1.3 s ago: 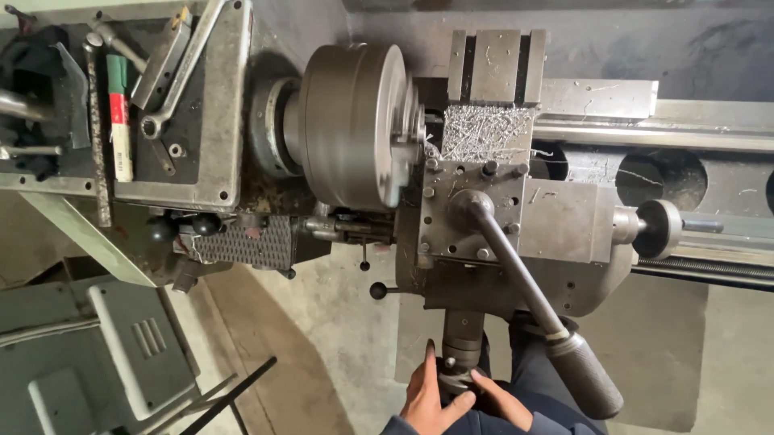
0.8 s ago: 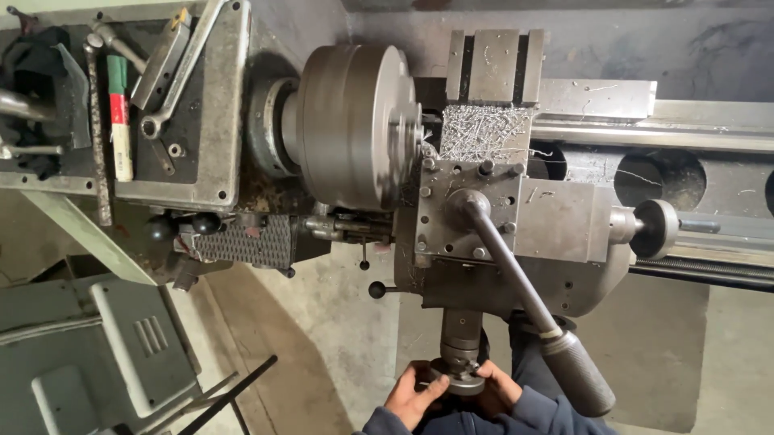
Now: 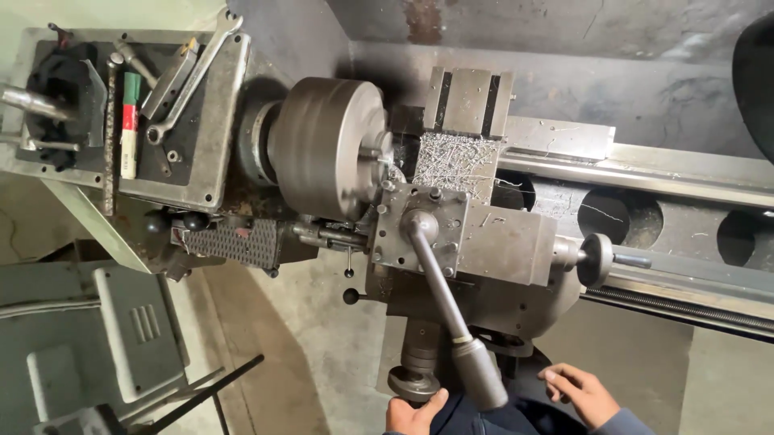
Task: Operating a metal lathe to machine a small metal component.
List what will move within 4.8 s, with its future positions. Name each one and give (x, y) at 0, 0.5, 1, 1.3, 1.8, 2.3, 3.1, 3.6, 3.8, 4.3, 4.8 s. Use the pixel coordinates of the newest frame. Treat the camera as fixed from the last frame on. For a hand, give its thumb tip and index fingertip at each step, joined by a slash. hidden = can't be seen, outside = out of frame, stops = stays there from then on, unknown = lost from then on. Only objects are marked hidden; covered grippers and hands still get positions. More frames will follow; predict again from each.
small metal cross-slide handwheel: (414, 383) (416, 389) (418, 393) (421, 392) (426, 398) (422, 399) (423, 394) (429, 394) (433, 394) (429, 398) (436, 396)
large dark carriage handwheel: (499, 343) (511, 344) (513, 349) (516, 349) (522, 351) (519, 354) (516, 350) (521, 351) (524, 351) stops
right hand: (552, 373)/(543, 375) (532, 363)/(528, 332) (525, 371)/(516, 341) (537, 359)/(521, 337) (543, 363)/(520, 336) (534, 366)/(519, 344) (528, 365)/(517, 345) (534, 363)/(522, 341) (536, 364)/(525, 337) (534, 370)/(520, 342) (540, 366)/(529, 336)

